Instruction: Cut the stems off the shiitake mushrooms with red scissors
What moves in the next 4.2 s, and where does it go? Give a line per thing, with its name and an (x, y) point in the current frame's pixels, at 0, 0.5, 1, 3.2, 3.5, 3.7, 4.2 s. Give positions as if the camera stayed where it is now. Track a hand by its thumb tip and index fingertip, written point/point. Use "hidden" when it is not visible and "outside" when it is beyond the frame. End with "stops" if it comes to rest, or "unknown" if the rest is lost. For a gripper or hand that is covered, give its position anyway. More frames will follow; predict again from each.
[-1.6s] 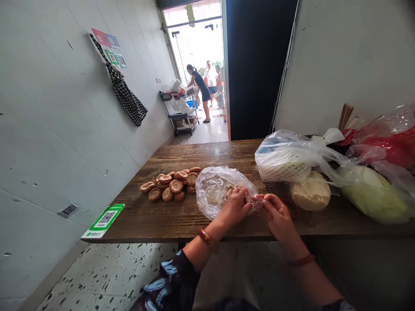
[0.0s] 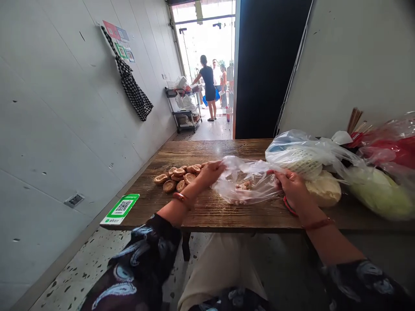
clear plastic bag with mushroom stems: (245, 181) (237, 188) (243, 204) hidden hidden hidden hidden
left hand: (222, 155)/(220, 162) (209, 172)/(210, 174) (219, 203)/(217, 186) (175, 236)/(178, 234) (199, 246)/(199, 253) (201, 243)/(199, 242) (209, 208)/(213, 204)
right hand: (274, 169)/(269, 174) (265, 184)/(269, 162) unknown

